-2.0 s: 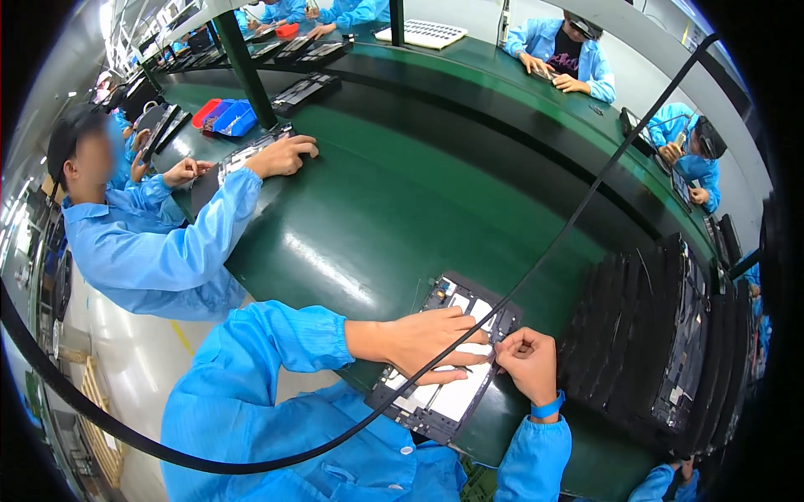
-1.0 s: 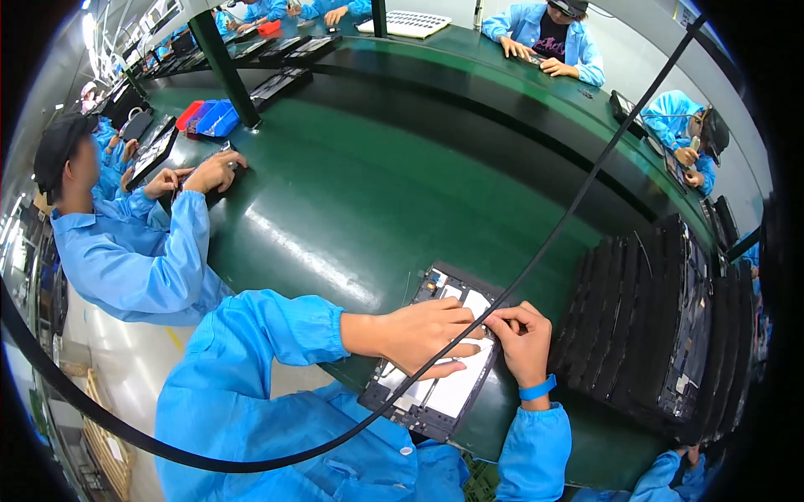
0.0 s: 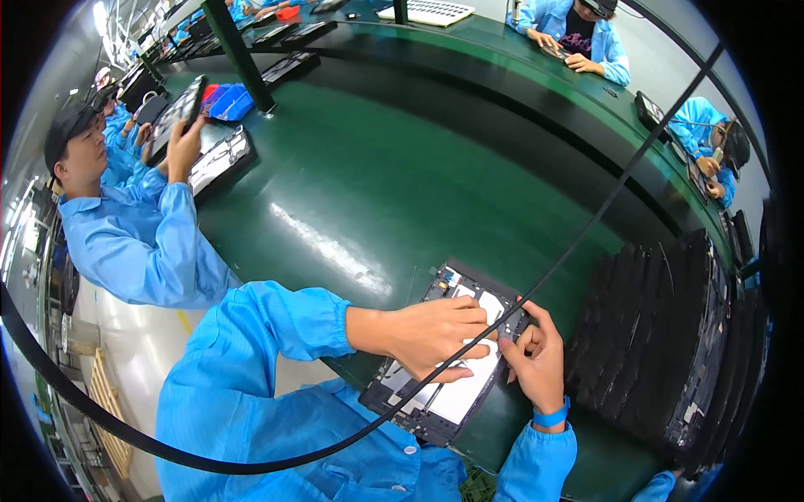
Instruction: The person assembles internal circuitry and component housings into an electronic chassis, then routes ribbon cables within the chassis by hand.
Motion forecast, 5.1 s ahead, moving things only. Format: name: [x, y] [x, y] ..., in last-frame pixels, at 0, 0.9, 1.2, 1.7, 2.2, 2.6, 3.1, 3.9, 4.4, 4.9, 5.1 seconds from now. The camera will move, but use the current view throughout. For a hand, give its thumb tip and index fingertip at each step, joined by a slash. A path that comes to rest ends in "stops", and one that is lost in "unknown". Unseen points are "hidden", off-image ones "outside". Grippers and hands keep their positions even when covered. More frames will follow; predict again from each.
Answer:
left hand: [464, 374]/[479, 351] [420, 303]/[422, 289] [416, 319]/[424, 289] [429, 331]/[431, 296] [383, 356]/[397, 353] [383, 367]/[396, 360] [377, 375]/[391, 362] [382, 379]/[391, 359] [394, 361]/[405, 341] stops
right hand: [502, 343]/[517, 302] [507, 337]/[525, 304] [513, 336]/[529, 301] [436, 320]/[435, 301] [454, 299]/[445, 295] [451, 294]/[442, 290] [448, 302]/[438, 311] [446, 292]/[438, 288] [442, 301]/[436, 292] [435, 316]/[435, 299] [435, 316]/[436, 298]

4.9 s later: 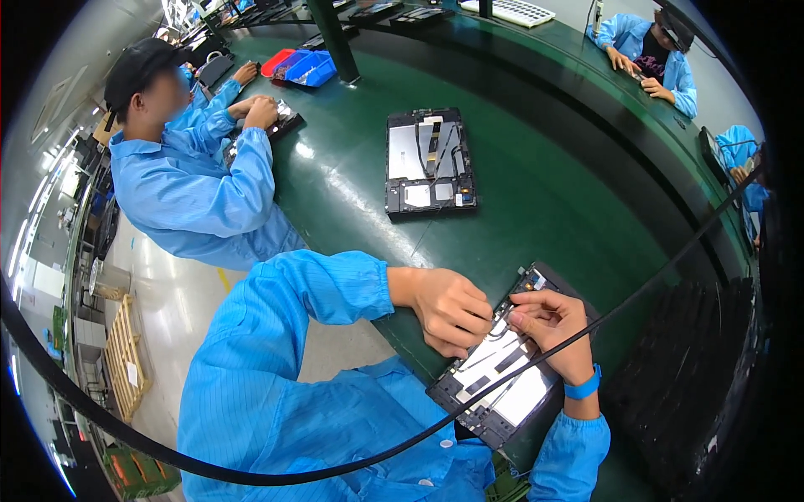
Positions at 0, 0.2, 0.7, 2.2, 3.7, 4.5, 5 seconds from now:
black tablet chassis with silver panel and cables: [507, 359] [508, 361] [509, 361] [502, 351] [612, 183] [556, 160] [556, 160]
black tablet chassis with silver panel and cables: [430, 162] [430, 162] [430, 162] [430, 162] [430, 162] [490, 251] [558, 293]
left hand: [464, 353]/[478, 333] [465, 351]/[478, 333] [467, 348]/[481, 329] [492, 327]/[509, 303] [604, 239]/[627, 213] [442, 242]/[423, 204] [504, 381]/[532, 358]
right hand: [510, 316]/[511, 299] [510, 316]/[512, 298] [515, 309]/[519, 289] [531, 305]/[539, 282] [583, 291]/[587, 269] [541, 297]/[557, 271] [599, 286]/[618, 270]

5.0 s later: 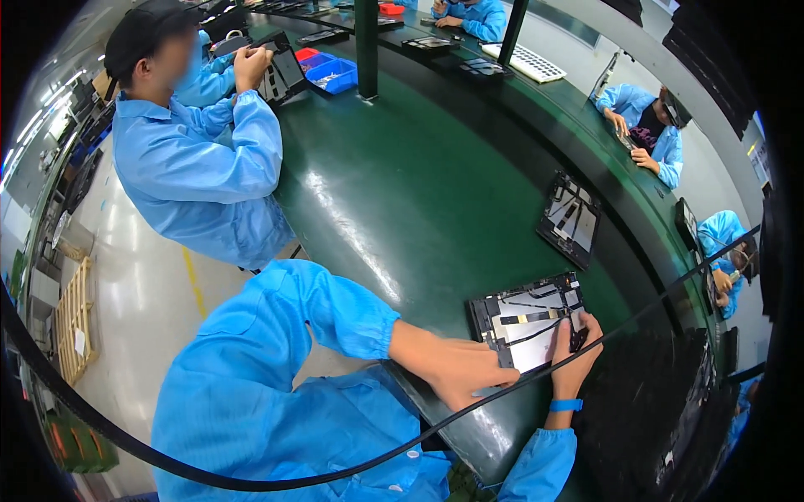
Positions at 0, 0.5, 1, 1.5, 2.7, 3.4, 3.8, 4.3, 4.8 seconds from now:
black tablet chassis with silver panel and cables: [530, 326] [497, 364] [494, 387] [497, 385] [507, 387] [508, 388] [508, 383] [513, 381] [515, 377]
left hand: [473, 400]/[500, 382] [516, 296]/[528, 281] [495, 335]/[529, 315] [493, 342]/[538, 321] [502, 347]/[516, 347] [510, 359]/[528, 349] [498, 364]/[511, 354] [503, 356]/[509, 349] [506, 363]/[506, 351]
right hand: [563, 325]/[582, 313] [547, 326]/[552, 314] [534, 347]/[538, 346] [534, 346]/[540, 350] [532, 364]/[545, 371] [539, 354]/[545, 362] [531, 359]/[539, 366] [533, 371]/[546, 376] [530, 377]/[542, 379]

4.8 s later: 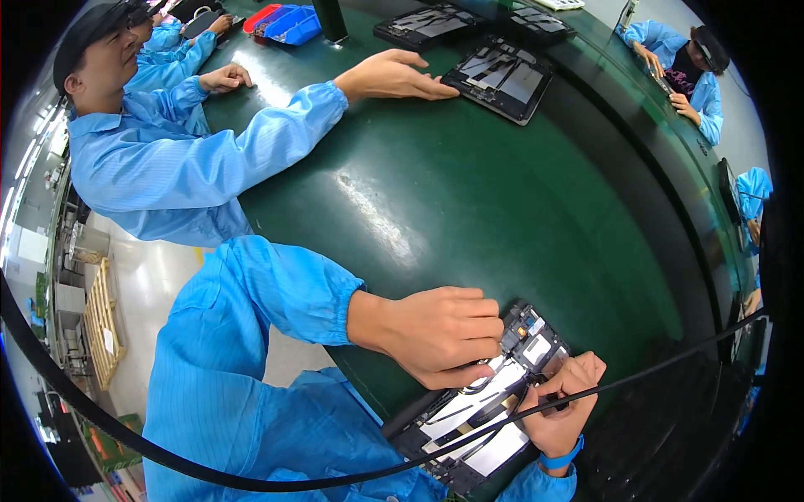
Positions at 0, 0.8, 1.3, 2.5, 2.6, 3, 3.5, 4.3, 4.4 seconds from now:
left hand: [481, 372]/[484, 353] [475, 378]/[502, 350] [497, 367]/[511, 358] [509, 420]/[524, 402] [506, 419]/[525, 403] [502, 421]/[527, 406] [508, 425]/[522, 406] [503, 418]/[525, 401] [502, 417]/[525, 402]
right hand: [524, 392]/[542, 398] [527, 391]/[544, 395] [551, 385]/[559, 392] [560, 390]/[565, 403] [559, 391]/[564, 404] [557, 393]/[563, 404] [559, 368]/[565, 364] [561, 367]/[573, 354] [564, 377]/[581, 353]

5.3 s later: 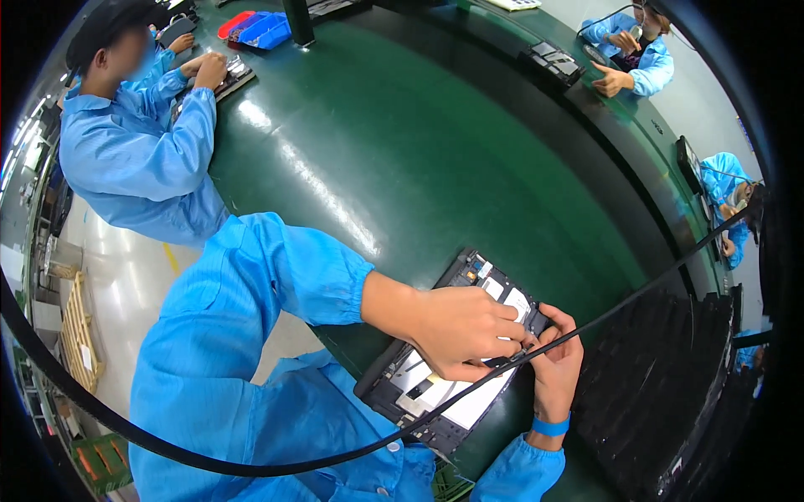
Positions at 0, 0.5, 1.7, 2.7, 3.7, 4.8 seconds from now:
black tablet chassis with silver panel and cables: [455, 351] [447, 355] [424, 331] [430, 337] stops
left hand: [484, 371]/[497, 349] [488, 369]/[494, 340] [369, 392]/[384, 351] [396, 372]/[400, 331] [399, 370]/[397, 325] [423, 342]/[425, 302]
right hand: [522, 339]/[544, 307] [527, 339]/[545, 305] [450, 361]/[455, 360] [456, 328]/[464, 320] [456, 314]/[467, 314] [466, 291]/[473, 287]

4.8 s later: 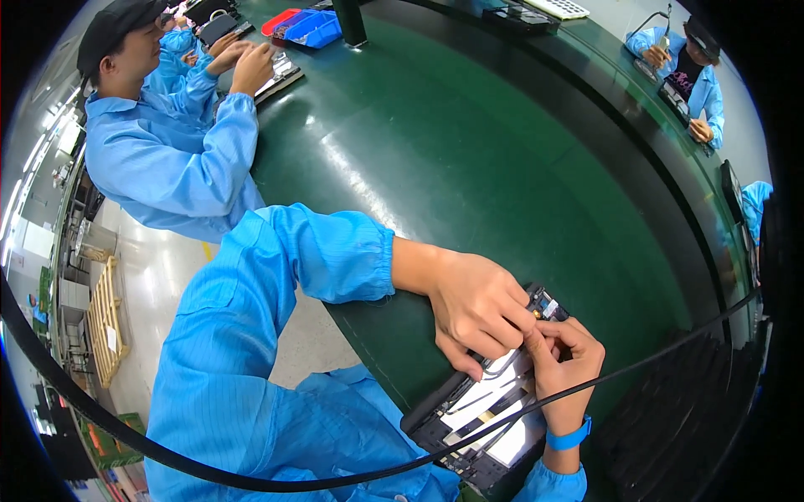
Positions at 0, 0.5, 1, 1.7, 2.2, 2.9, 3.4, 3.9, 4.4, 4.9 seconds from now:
black tablet chassis with silver panel and cables: [496, 392] [493, 388] [500, 378] [500, 402] [521, 383] [622, 169] [603, 151] stops
left hand: [478, 380]/[483, 338] [499, 364]/[496, 325] [495, 364]/[511, 333] [499, 358]/[511, 335] [442, 428]/[473, 448] [580, 200]/[599, 206] [569, 277]/[587, 282] [570, 312]/[605, 305] [562, 325]/[575, 312] [522, 364]/[577, 339]
right hand: [525, 329]/[532, 325] [536, 330]/[541, 320] [536, 336]/[544, 330] [578, 318]/[584, 300] [635, 321]/[642, 301] outside unknown

